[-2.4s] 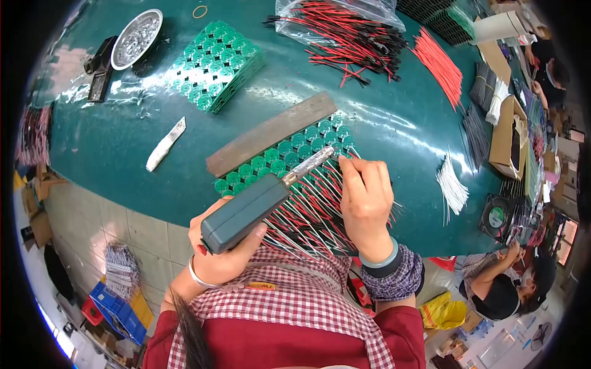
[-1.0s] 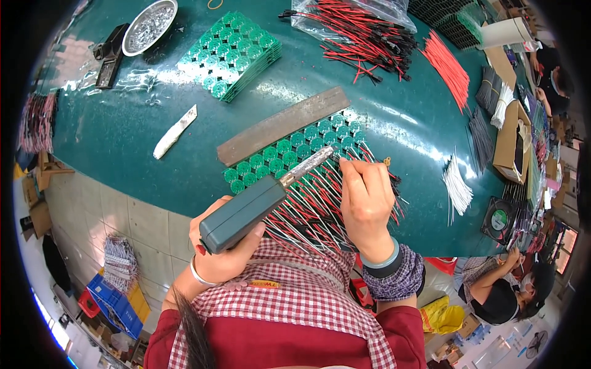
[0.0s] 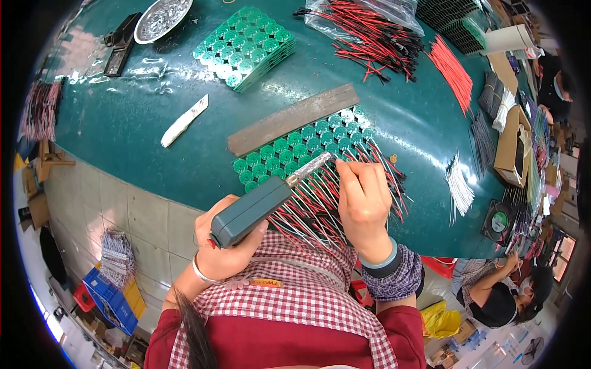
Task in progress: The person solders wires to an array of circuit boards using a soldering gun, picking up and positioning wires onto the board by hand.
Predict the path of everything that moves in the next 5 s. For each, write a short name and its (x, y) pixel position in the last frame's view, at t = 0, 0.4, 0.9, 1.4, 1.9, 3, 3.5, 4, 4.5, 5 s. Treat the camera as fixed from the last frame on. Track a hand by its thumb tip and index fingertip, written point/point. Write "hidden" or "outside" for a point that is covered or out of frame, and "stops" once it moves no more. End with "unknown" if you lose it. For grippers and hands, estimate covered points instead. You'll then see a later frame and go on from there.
soldering gun: (258, 207) (246, 210) (240, 212) (246, 216) (234, 218) (240, 222) (223, 216) (211, 198) (211, 196) (216, 207)
small bunch of gray wires: (337, 160) (337, 160) (329, 166) (326, 164) (327, 165) (316, 169) hidden hidden hidden hidden
small bunch of gray wires: hidden hidden hidden hidden hidden hidden hidden hidden (476, 127) (464, 129)
left hand: (261, 224)/(258, 212) (257, 227)/(253, 213) (251, 231)/(246, 215) (252, 232)/(247, 218) (247, 234)/(242, 220) (247, 239)/(239, 227) (240, 239)/(234, 221) (221, 217)/(212, 200) (222, 213)/(212, 195) (233, 229)/(222, 212)
right hand: (346, 177)/(343, 160) (345, 178)/(342, 161) (338, 182)/(335, 167) (336, 182)/(331, 166) (336, 182)/(332, 166) (326, 182)/(320, 171) (325, 186)/(319, 173) (469, 144)/(474, 138) (474, 133)/(475, 134) (461, 141)/(460, 140)

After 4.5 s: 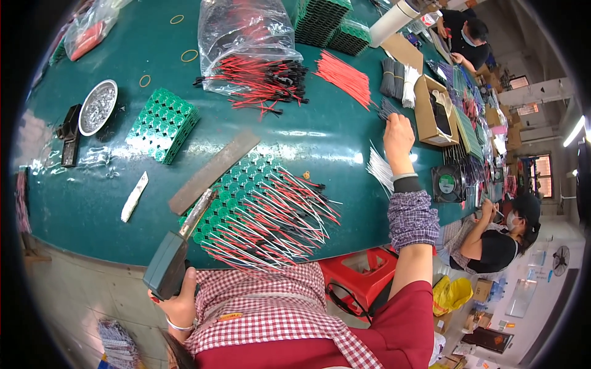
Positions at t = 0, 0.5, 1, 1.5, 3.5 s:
soldering gun: (172, 256) (178, 264) (176, 271) (193, 276) (195, 284)
small bunch of gray wires: (388, 114) (370, 122) (267, 192) (241, 217) (233, 223)
left hand: (185, 268)/(173, 255) (197, 278)/(184, 266) (200, 289)/(186, 271) (206, 287)/(197, 278) (205, 293)/(195, 284)
right hand: (388, 120)/(389, 121) (371, 135)/(370, 134) (284, 194)/(273, 189) (253, 225)/(244, 218) (246, 229)/(235, 224)

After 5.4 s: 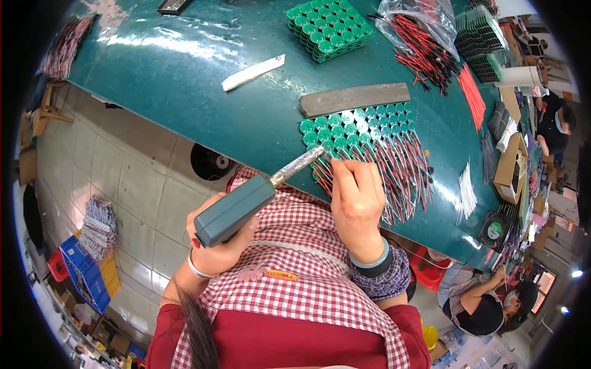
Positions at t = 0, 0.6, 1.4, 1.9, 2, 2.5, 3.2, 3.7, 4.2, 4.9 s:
soldering gun: (242, 206) (236, 206) (237, 209) (224, 202) (214, 198) (225, 170) (273, 130) (292, 121) (281, 112) (283, 128)
small bunch of red wires: hidden hidden hidden hidden hidden hidden (463, 91) (463, 90) (474, 95) (482, 158)
small bunch of gray wires: (331, 159) (322, 162) (322, 161) (325, 163) (333, 162) (482, 137) hidden hidden hidden hidden
left hand: (254, 222)/(250, 207) (246, 224)/(241, 206) (248, 224)/(243, 212) (240, 220)/(230, 202) (236, 215)/(227, 196) (255, 194)/(239, 168) (300, 158)/(285, 128) (311, 151)/(301, 129) (300, 139)/(285, 109) (303, 160)/(295, 127)
right hand: (339, 175)/(338, 160) (329, 176)/(328, 163) (328, 176)/(327, 162) (332, 175)/(332, 164) (337, 177)/(339, 165) (478, 143)/(481, 139) (463, 93)/(464, 90) (464, 93)/(465, 91) (477, 103)/(476, 97) (455, 140)/(454, 138)

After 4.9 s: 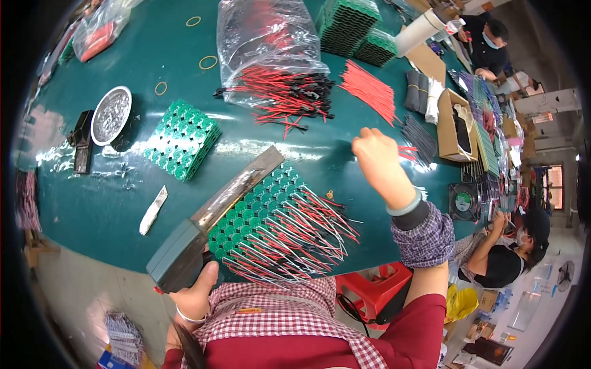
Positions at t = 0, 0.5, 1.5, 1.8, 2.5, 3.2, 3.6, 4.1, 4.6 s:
soldering gun: (185, 249) (199, 244) (230, 238) (238, 239) (244, 240) (228, 247) (235, 249) (237, 251) (229, 252)
small bunch of red wires: (404, 152) (406, 155) (305, 192) (304, 194) (305, 194) (301, 201) stops
left hand: (210, 265)/(193, 243) (224, 261)/(206, 235) (244, 254)/(237, 239) (248, 253)/(243, 240) (251, 253)/(245, 243) (241, 261)/(232, 244) (243, 261)/(238, 250) stops
right hand: (366, 151)/(363, 150) (369, 168)/(369, 169) (316, 207)/(309, 190) (316, 210)/(310, 190) (315, 210)/(310, 191) (311, 214)/(307, 197) (307, 216)/(302, 197) (306, 214)/(302, 197) (307, 209)/(301, 198)

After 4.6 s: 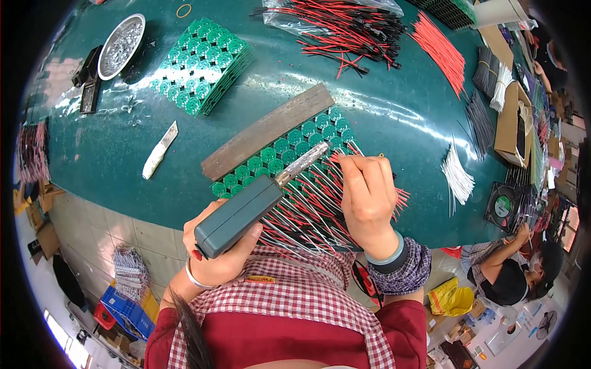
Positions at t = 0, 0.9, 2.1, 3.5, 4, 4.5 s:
soldering gun: (245, 210) (244, 218) (231, 223) (233, 227) (237, 224) (232, 226)
small bunch of red wires: (337, 159) hidden (326, 163) (317, 169) stops
left hand: (257, 226)/(250, 211) (252, 233)/(245, 221) (245, 237)/(239, 222) (243, 240)/(237, 228) stops

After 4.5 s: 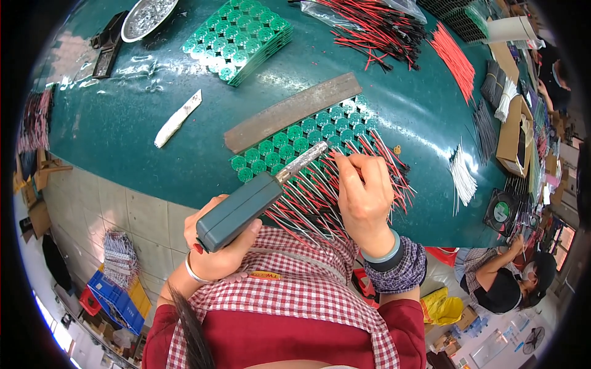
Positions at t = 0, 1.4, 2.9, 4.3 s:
soldering gun: (246, 207) (240, 213) (239, 214) (233, 220)
small bunch of red wires: (335, 155) (325, 159) (318, 163) (311, 165)
left hand: (255, 224)/(250, 208) (249, 227)/(244, 214) (245, 231)/(239, 220) (241, 236)/(235, 222)
right hand: (345, 172)/(342, 154) (335, 172)/(332, 158) (329, 174)/(323, 163) (321, 177)/(317, 164)

